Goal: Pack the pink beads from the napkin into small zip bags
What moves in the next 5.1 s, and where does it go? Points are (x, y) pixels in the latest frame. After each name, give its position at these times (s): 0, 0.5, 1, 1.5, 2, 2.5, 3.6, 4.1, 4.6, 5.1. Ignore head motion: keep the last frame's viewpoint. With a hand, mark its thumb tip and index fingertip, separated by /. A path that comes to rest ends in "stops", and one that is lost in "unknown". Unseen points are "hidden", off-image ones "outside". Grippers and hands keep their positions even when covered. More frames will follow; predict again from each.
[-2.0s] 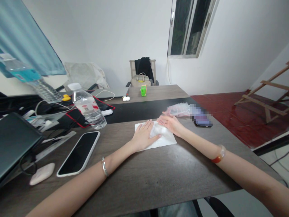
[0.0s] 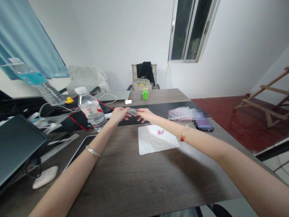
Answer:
small clear zip bag: (132, 112) (119, 122) stops
small clear zip bag: hidden hidden hidden (156, 114) (152, 119) (150, 120) (154, 120) (152, 119) stops
left hand: (132, 110)/(131, 115) (124, 127)/(121, 127) (148, 122)/(144, 123) (157, 124)/(156, 121) (154, 122)/(150, 123) (149, 119)/(148, 123) (153, 116)/(152, 121) (151, 116)/(148, 124) (148, 114)/(147, 122) (146, 116)/(150, 117)
right hand: (133, 112)/(133, 113) (119, 119)/(120, 117) (163, 120)/(162, 118) (160, 112)/(159, 114) (149, 120)/(151, 122) (148, 119)/(148, 121) (153, 118)/(154, 121) (153, 117)/(152, 124) stops

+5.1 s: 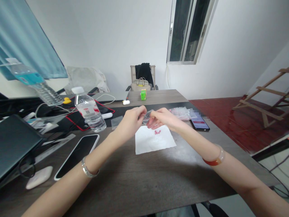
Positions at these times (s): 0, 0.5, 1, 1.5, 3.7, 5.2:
small clear zip bag: (147, 118) (145, 119) (151, 116) (156, 120) hidden (118, 123)
left hand: (142, 115)/(146, 116) (144, 115)/(146, 114) (148, 118)/(152, 113) (155, 134)/(146, 115) unknown
right hand: (149, 116)/(149, 123) (145, 113)/(143, 122) (150, 106)/(148, 110) (150, 115)/(152, 115) (163, 114)/(160, 113) (167, 121)/(167, 123)

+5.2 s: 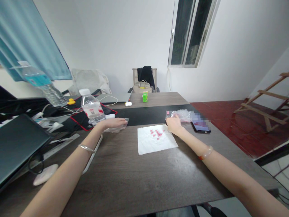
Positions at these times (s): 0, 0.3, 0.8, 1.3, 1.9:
small clear zip bag: (170, 115) (169, 115) (164, 116) (155, 119) (151, 121)
left hand: (127, 121)/(126, 122) (127, 121)/(126, 117) (131, 122)/(125, 118) (151, 120)/(146, 123) (148, 120)/(148, 125)
right hand: (169, 123)/(169, 125) (168, 123)/(168, 124) (167, 117)/(163, 116) (154, 117)/(156, 117) (148, 120)/(149, 122)

